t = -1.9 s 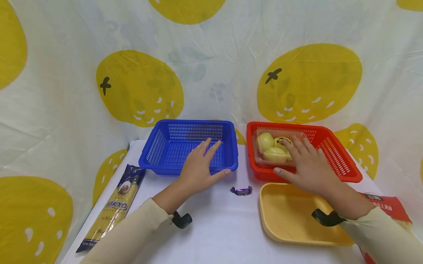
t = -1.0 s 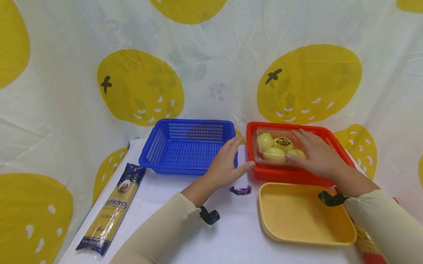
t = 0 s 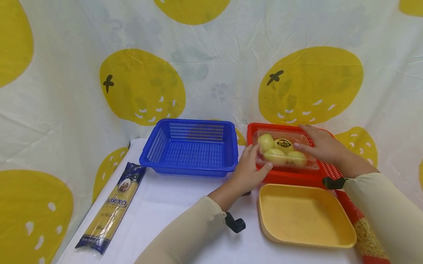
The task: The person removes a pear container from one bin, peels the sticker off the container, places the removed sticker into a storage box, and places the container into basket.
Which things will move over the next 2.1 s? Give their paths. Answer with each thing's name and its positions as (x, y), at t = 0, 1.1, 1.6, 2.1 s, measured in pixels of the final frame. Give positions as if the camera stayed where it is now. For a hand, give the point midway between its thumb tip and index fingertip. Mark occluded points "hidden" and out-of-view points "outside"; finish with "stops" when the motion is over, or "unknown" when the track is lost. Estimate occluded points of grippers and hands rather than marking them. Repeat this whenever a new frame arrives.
left hand: (271, 153) (263, 158) stops

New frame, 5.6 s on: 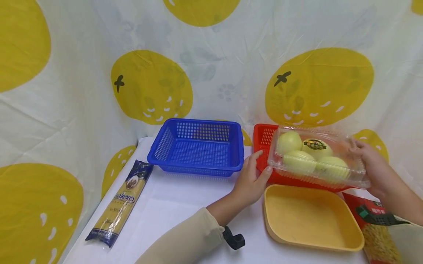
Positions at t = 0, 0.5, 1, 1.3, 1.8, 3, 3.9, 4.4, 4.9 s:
clear plastic container of pears: hidden hidden hidden (280, 170) (262, 178) (213, 189) (189, 202) (183, 205) (183, 205)
black and gold sticker: hidden hidden hidden (281, 160) (262, 168) (213, 179) (188, 194) (182, 196) (183, 197)
left hand: (272, 159) (261, 164) (245, 173) (233, 176) (216, 183) (173, 194) (152, 205) stops

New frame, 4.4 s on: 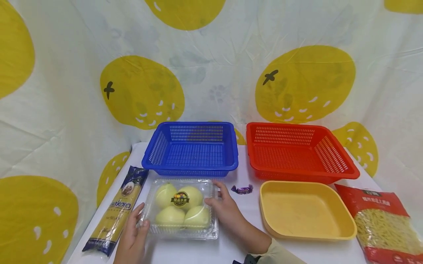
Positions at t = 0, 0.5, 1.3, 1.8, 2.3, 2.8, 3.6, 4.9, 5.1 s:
black and gold sticker: (180, 199) (180, 199) (180, 199) (180, 199) (179, 198) (178, 199) (175, 196) (217, 201) (229, 200)
right hand: (213, 191) (213, 191) (200, 191) (192, 203) (189, 203) (186, 198) (184, 192) (227, 197) (238, 197)

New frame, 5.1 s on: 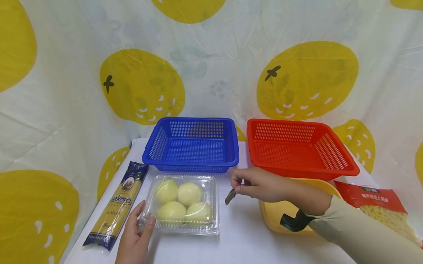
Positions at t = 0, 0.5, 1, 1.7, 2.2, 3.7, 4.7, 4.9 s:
black and gold sticker: (231, 197) (256, 194) (275, 194) (297, 209) (297, 212) stops
left hand: (152, 208) (152, 208) (153, 208) (153, 207) (152, 208) (135, 176) (140, 149) (147, 151)
right hand: (240, 193) (266, 191) (284, 192) (305, 205) (305, 209) (277, 201) (226, 196) (222, 192)

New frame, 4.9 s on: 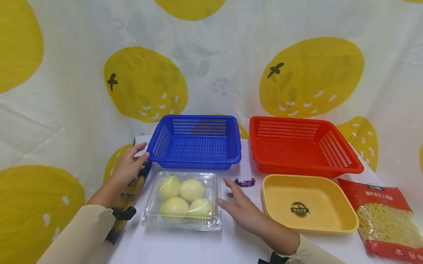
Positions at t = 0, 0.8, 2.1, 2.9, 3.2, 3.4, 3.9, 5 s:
clear plastic container of pears: (184, 199) (184, 199) (187, 200) (192, 179) (198, 159) (201, 149) (200, 137) (195, 139)
right hand: (224, 189) (217, 184) (217, 185) (228, 161) (234, 144) (236, 134) (232, 123) (220, 126)

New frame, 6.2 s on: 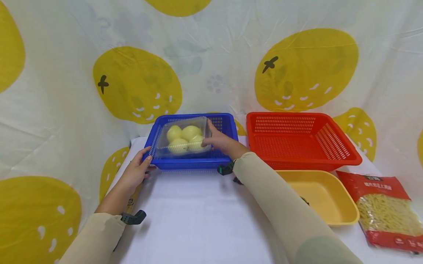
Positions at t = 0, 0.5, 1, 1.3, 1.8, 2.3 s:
right hand: (209, 132) (206, 132) (209, 136) (209, 136) (211, 129) (220, 118)

